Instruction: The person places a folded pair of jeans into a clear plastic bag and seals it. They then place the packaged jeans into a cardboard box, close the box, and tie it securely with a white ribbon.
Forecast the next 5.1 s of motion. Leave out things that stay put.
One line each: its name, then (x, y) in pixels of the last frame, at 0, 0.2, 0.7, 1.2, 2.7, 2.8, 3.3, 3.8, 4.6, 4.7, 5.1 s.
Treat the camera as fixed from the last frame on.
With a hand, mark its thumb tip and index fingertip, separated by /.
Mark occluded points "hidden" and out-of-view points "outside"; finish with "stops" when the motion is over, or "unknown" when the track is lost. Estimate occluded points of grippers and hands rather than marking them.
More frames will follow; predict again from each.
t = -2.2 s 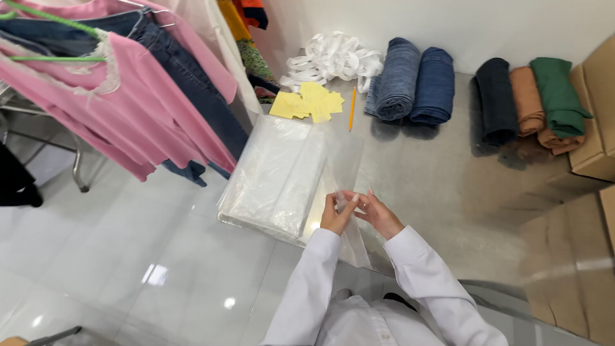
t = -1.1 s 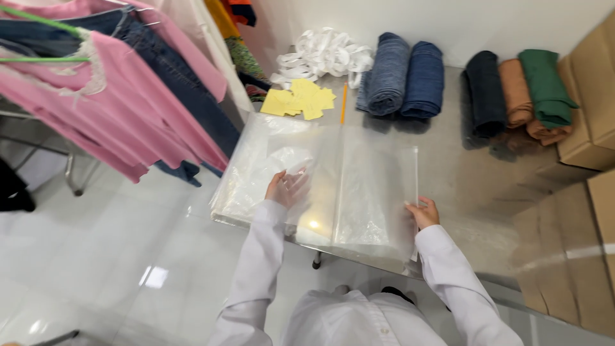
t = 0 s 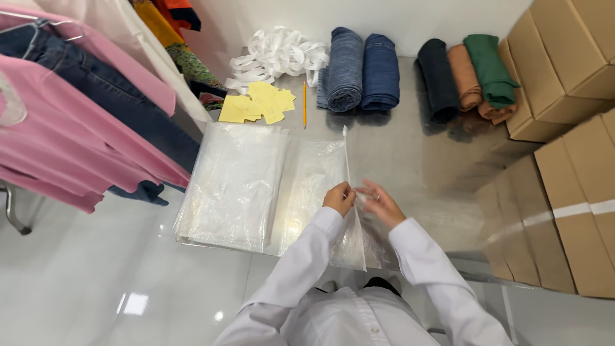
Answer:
clear plastic zip bag: (312, 200) (321, 199) (333, 206) (329, 211) (292, 197) (295, 197) (310, 191) (318, 184) stops
left hand: (355, 193)/(351, 197) (366, 206)/(364, 204) (348, 163)/(345, 162) (335, 160)/(335, 164) (336, 177)/(335, 180) (337, 176)/(336, 180) (362, 174)/(359, 174) (351, 158)/(346, 159) (350, 160)/(345, 167) (349, 162)/(344, 169) (354, 165)/(350, 169)
right hand: (363, 200)/(364, 179) (356, 172)/(367, 152) (344, 180)/(349, 164) (335, 165)/(341, 172) (357, 225)/(365, 225) (357, 224)/(364, 223) (372, 173)/(369, 167) (381, 169)/(381, 170) (391, 92)/(409, 95) (384, 83)/(396, 82) (380, 76)/(388, 82)

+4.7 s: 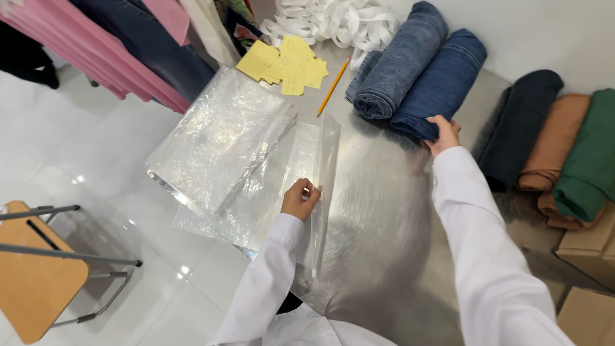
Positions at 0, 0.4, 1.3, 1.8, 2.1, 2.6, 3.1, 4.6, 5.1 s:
clear plastic zip bag: (272, 195) (269, 200) (290, 200) (285, 194) (288, 202) (278, 198) (278, 199) (273, 205) (305, 228)
rolled dark blue jeans: (440, 86) (434, 90) (414, 246) (436, 259) (424, 246) (412, 238) (411, 251) (388, 279) (371, 237)
left hand: (321, 190)/(312, 194) (321, 197)/(314, 201) (361, 213)/(355, 209) (362, 207)/(353, 208) (384, 210)/(366, 213) (391, 234)/(362, 217) (383, 225)/(359, 216) (339, 207)/(333, 206) (383, 263)/(378, 257)
right hand: (425, 113)/(447, 116) (416, 106)/(433, 113) (399, 247)/(420, 243) (435, 276)/(442, 227) (440, 231)/(411, 219) (446, 241)/(495, 258) (406, 233)/(439, 233) (390, 254)/(383, 239) (376, 212)/(375, 202)

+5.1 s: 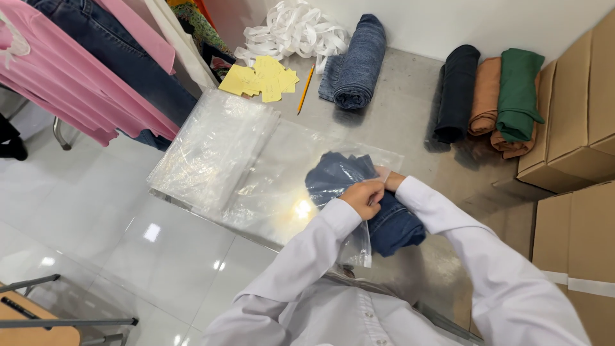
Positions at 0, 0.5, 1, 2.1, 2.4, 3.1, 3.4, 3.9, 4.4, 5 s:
clear plastic zip bag: (307, 192) (356, 188) (402, 157) (417, 190) (409, 208) (378, 195) (375, 200) (368, 206) (365, 205) (355, 209)
rolled dark blue jeans: (365, 200) (340, 173) (401, 141) (409, 114) (397, 139) (374, 142) (372, 148) stops
left hand: (379, 204)/(374, 199) (439, 235)/(437, 223) (366, 161)/(322, 138) (378, 217)/(373, 189) (365, 186)/(354, 185) (326, 200)/(320, 202) (317, 211)/(313, 212) (316, 251)/(314, 255) (307, 257)/(310, 262) (274, 234)/(271, 244)
right hand: (364, 180)/(361, 175) (344, 152)/(345, 155) (416, 137)/(402, 136) (420, 109)/(414, 106) (407, 145)/(405, 140) (381, 135)/(371, 133) (369, 204)/(365, 199) (332, 286)/(317, 279) (303, 267)/(298, 275) (421, 303)/(413, 316)

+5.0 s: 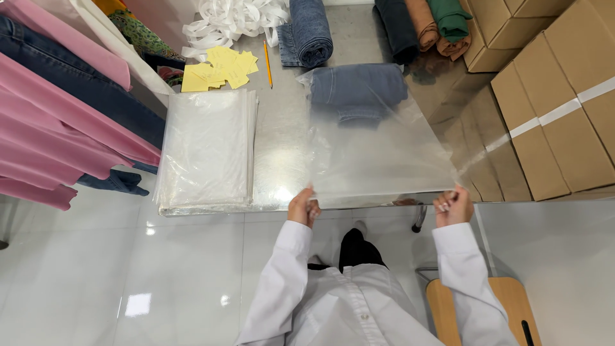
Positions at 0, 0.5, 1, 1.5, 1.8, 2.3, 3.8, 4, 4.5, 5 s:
clear plastic zip bag: (373, 133) (367, 135) (359, 140) (356, 140) (354, 137) (371, 122) (357, 88) (360, 95) (358, 108) (356, 111)
rolled dark blue jeans: (357, 91) (357, 91) (351, 93) (351, 99) (351, 98) (362, 112) (354, 82) (355, 88) (352, 99) (351, 99)
left hand: (312, 187)/(314, 196) (306, 157)/(308, 167) (314, 105)/(311, 123) (301, 125)/(298, 128) (306, 116)/(307, 128) (301, 88)/(300, 95) (287, 75)/(289, 88) (290, 85)/(292, 96) (299, 106)/(292, 107) (295, 88)/(315, 120)
right hand: (455, 183)/(454, 196) (441, 162)/(428, 170) (407, 118)/(404, 126) (402, 119)/(404, 121) (400, 128)/(402, 130) (428, 74)/(429, 79) (423, 64)/(427, 63) (423, 71)/(429, 70) (418, 69)/(414, 77) (407, 71)/(403, 95)

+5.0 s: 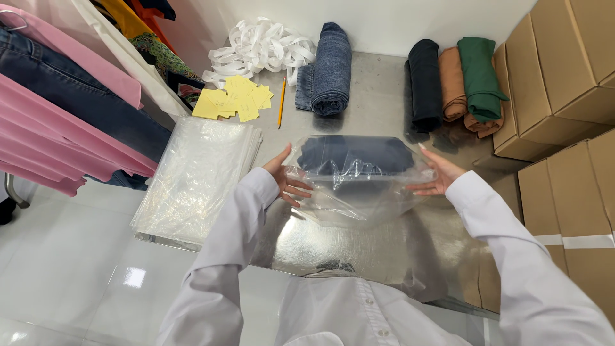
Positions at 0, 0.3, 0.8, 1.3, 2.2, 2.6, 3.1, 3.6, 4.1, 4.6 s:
clear plastic zip bag: (356, 177) (355, 170) (365, 124) (356, 165) stops
rolled dark blue jeans: (355, 161) (355, 156) (365, 113) (356, 158) (352, 161) (353, 160) stops
left hand: (291, 142)/(310, 176) (305, 155)/(303, 156) (304, 133)/(301, 133) (304, 185)/(299, 187) (348, 146)/(342, 133) (348, 150)/(344, 135) (350, 151)/(347, 134) (349, 152)/(348, 135) (358, 168)/(354, 145) (348, 186)/(345, 150)
right hand: (423, 146)/(416, 167) (408, 157)/(403, 168) (429, 144)/(429, 137) (413, 191)/(415, 183) (365, 148)/(371, 129) (360, 152)/(364, 135) (363, 153)/(366, 134) (364, 153)/(366, 135) (362, 167)/(362, 147) (370, 189)/(377, 159)

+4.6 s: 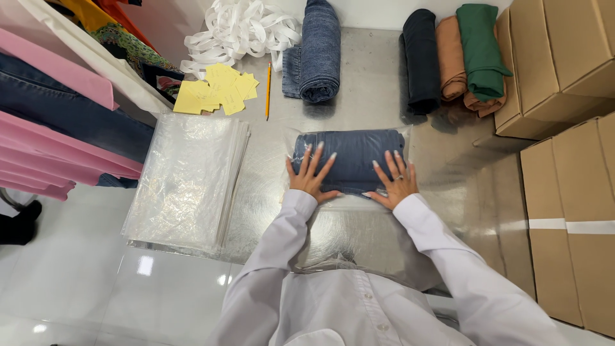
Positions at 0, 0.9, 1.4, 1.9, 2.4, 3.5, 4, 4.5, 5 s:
clear plastic zip bag: (350, 169) (346, 180) (346, 180) (347, 179) (347, 180) (354, 179) (321, 180) (206, 188) (206, 186)
rolled dark blue jeans: (349, 161) (346, 170) (346, 169) (347, 171) (345, 173) (352, 172) (319, 175) (205, 182) (206, 181)
left hand: (342, 192)/(336, 156) (295, 179)/(288, 177) (291, 182)/(287, 183) (285, 181)/(275, 181) (299, 191)/(292, 185) (311, 161)/(297, 165) (289, 183)/(275, 167) (168, 186)/(154, 169) (174, 189)/(162, 178)
right hand: (366, 193)/(372, 162) (400, 171)/(404, 168) (407, 177)/(408, 181) (411, 180)/(420, 178) (389, 199)/(396, 195) (384, 166)/(391, 170) (352, 160)/(364, 142) (214, 155)/(248, 156) (206, 159)/(243, 161)

